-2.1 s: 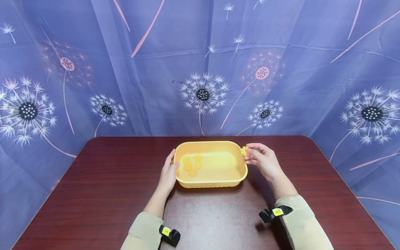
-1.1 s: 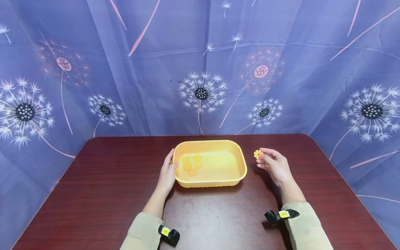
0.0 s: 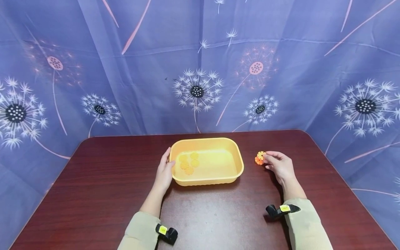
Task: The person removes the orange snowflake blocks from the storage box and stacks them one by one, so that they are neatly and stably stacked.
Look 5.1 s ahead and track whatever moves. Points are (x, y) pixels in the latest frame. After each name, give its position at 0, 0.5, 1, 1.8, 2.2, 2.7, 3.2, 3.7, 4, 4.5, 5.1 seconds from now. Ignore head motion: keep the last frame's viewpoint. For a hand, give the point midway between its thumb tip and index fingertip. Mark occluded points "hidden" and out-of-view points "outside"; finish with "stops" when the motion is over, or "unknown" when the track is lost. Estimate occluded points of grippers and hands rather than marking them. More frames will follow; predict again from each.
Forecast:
right hand: (266, 154) (265, 156) (266, 157) (267, 158) (268, 157) (269, 154) (255, 148) (243, 146) (236, 146) (225, 150) (207, 158)

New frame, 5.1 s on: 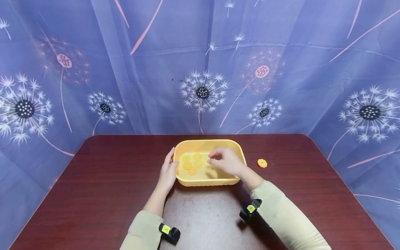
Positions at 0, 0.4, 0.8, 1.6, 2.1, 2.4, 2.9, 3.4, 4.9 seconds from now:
orange snowflake block: (193, 171) (193, 171) (193, 171) (193, 171) (192, 171) (193, 170) (194, 168) (196, 166) (210, 157)
right hand: (211, 159) (203, 163) (197, 168) (195, 173) (196, 173) (197, 171) (197, 169) (199, 167) (213, 156)

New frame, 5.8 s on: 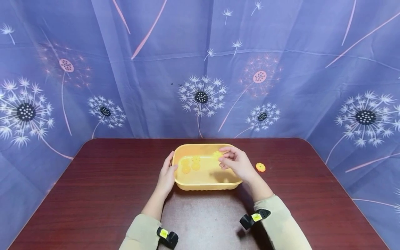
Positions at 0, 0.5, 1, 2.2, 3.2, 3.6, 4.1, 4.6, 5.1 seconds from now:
orange snowflake block: (218, 156) (226, 151) (237, 152) (259, 152) (262, 159) (262, 161) (261, 163) stops
right hand: (221, 155) (230, 151) (240, 152) (263, 152) (267, 158) (267, 160) (266, 162) stops

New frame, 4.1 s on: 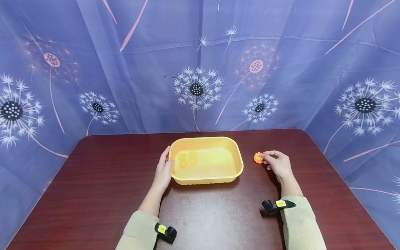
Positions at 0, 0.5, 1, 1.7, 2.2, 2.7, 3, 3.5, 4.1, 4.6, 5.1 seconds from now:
right hand: (263, 155) (264, 156) (264, 156) (265, 156) (266, 153) (258, 149) (250, 146) (237, 144) (219, 147) (203, 151) (196, 153)

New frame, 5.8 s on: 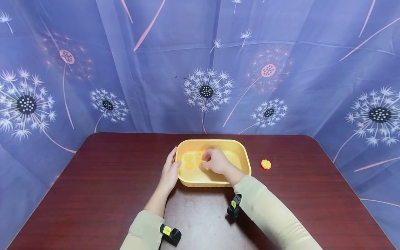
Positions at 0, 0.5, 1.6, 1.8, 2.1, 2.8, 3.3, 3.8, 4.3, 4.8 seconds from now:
orange snowflake block: (199, 163) (199, 163) (199, 165) (199, 164) (199, 164) (201, 157) (212, 150) (223, 147) (235, 148) (248, 150)
right hand: (203, 162) (202, 164) (203, 165) (203, 164) (202, 163) (206, 154) (215, 148) (225, 145) (239, 146) (251, 148)

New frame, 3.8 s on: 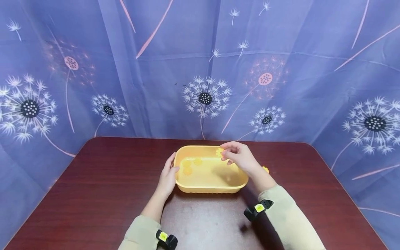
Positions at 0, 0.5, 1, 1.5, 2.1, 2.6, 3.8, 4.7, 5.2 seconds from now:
orange snowflake block: (221, 152) (233, 153) (246, 155) (253, 155) (261, 155) (266, 158) (267, 165) (264, 168) (264, 169)
right hand: (223, 151) (237, 152) (249, 154) (256, 153) (264, 153) (268, 157) (270, 164) (270, 167) (270, 167)

